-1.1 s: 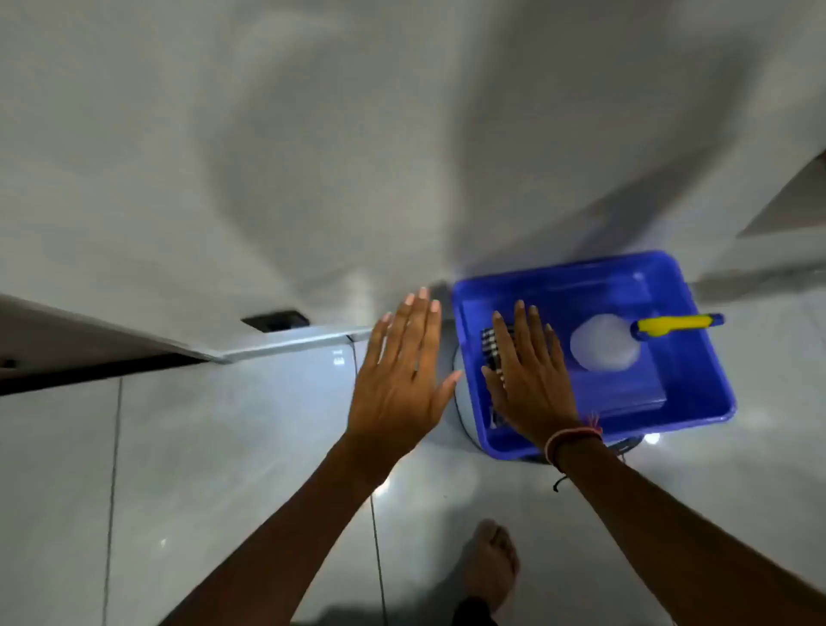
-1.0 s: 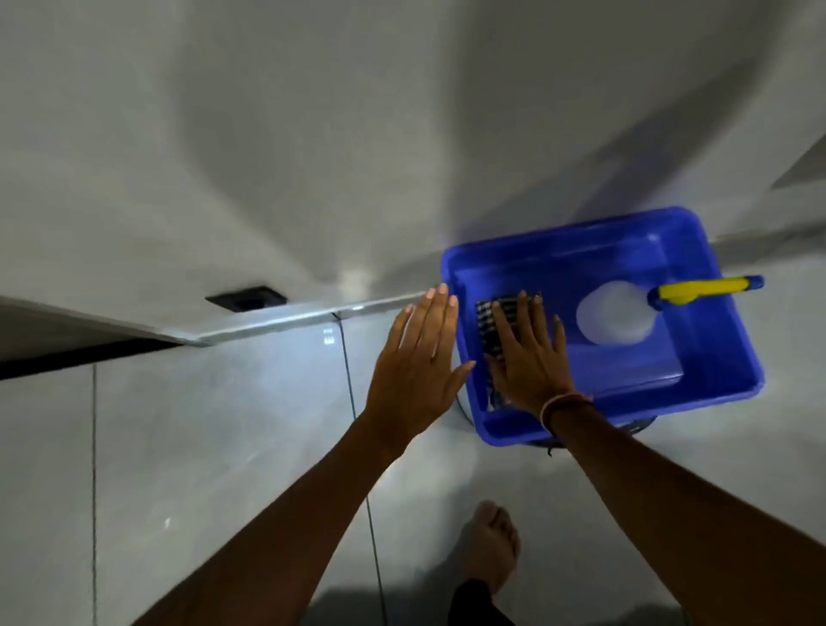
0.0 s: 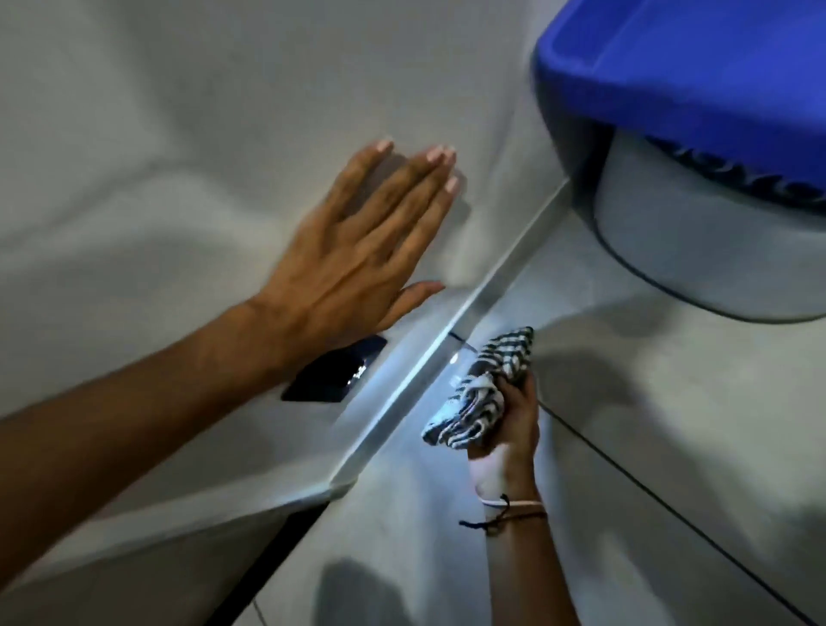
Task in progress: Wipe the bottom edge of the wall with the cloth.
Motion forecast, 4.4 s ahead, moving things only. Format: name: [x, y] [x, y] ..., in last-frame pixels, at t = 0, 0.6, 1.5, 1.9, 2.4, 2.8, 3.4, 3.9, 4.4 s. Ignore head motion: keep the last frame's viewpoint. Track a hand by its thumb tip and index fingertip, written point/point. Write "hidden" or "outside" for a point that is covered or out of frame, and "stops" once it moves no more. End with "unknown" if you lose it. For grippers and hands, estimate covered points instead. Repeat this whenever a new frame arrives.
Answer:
black and white checkered cloth: [480, 387] [452, 330] [493, 301] [531, 249] [525, 262] [394, 425] [389, 435] [361, 475] [356, 482]
left hand: [437, 259]/[437, 154] [426, 251]/[458, 159] [431, 237]/[454, 151] [432, 239]/[451, 152] [363, 271]/[369, 213] [300, 366]/[261, 324] [304, 374]/[259, 333] [305, 379]/[260, 337] [301, 376]/[263, 331]
right hand: [488, 381]/[504, 346] [455, 319]/[485, 304] [493, 280]/[524, 258] [540, 223]/[561, 210] [528, 237]/[553, 221] [372, 430]/[413, 393] [350, 450]/[398, 400] [325, 494]/[371, 434] [320, 502]/[361, 443]

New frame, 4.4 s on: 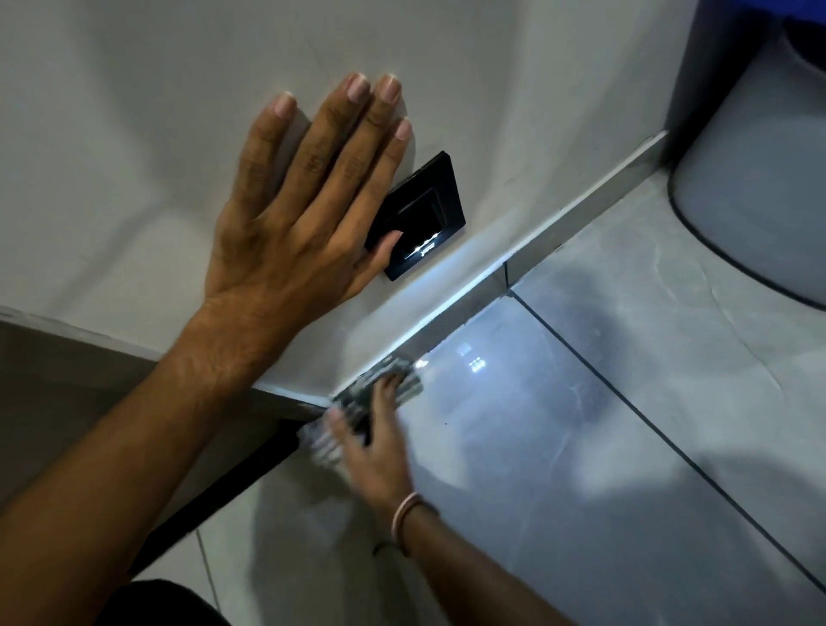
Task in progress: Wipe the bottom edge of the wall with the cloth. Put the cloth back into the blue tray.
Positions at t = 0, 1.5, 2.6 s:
black and white checkered cloth: [360, 409] [579, 225] outside
left hand: [384, 203]/[378, 100] [487, 160]/[507, 45] outside
right hand: [327, 408]/[377, 365] [604, 177]/[604, 186] outside

